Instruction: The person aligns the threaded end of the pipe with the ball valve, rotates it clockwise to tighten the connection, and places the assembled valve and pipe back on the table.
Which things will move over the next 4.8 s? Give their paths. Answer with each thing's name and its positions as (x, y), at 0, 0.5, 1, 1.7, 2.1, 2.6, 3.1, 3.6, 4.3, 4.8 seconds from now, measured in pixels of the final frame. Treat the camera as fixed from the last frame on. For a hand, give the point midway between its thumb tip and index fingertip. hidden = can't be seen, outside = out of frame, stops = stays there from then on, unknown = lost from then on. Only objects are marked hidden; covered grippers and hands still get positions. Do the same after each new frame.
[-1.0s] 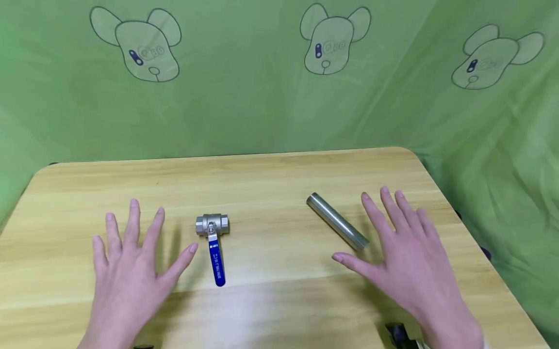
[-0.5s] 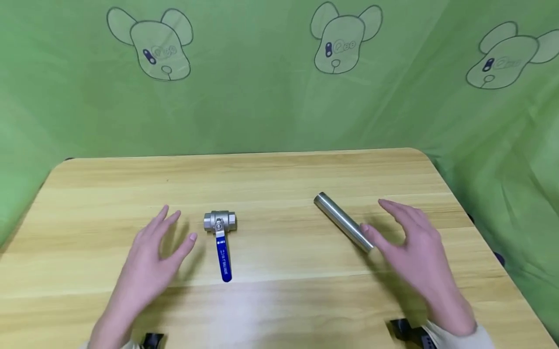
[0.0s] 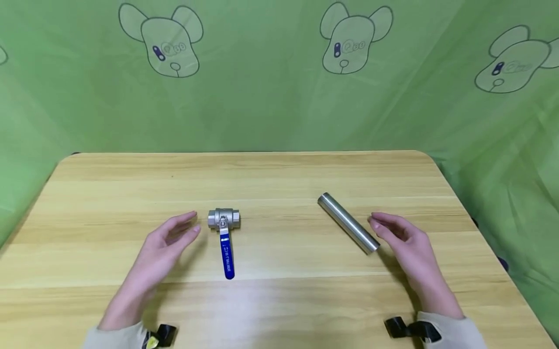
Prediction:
threaded steel pipe: (348, 223) (348, 223) (348, 223) (348, 223) (347, 223) (347, 222) (346, 223) (346, 222) (347, 221) (328, 222)
left hand: (214, 219) (215, 220) (226, 219) (234, 224) (234, 223) (231, 220) stops
right hand: (386, 217) (380, 226) (372, 231) (371, 236) (370, 236) (369, 235) (368, 235) (368, 235) (370, 233) (357, 229)

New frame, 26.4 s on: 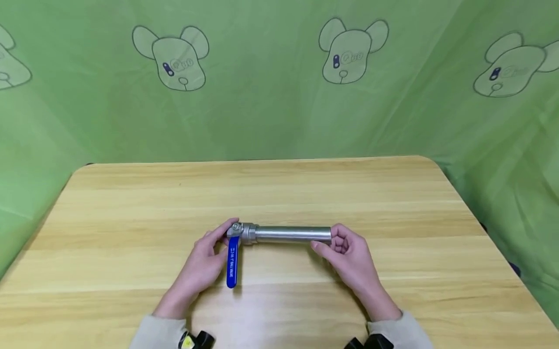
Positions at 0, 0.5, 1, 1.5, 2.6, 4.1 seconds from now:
right hand: (332, 244) (331, 240) (330, 239) (329, 244) (329, 230) (331, 234)

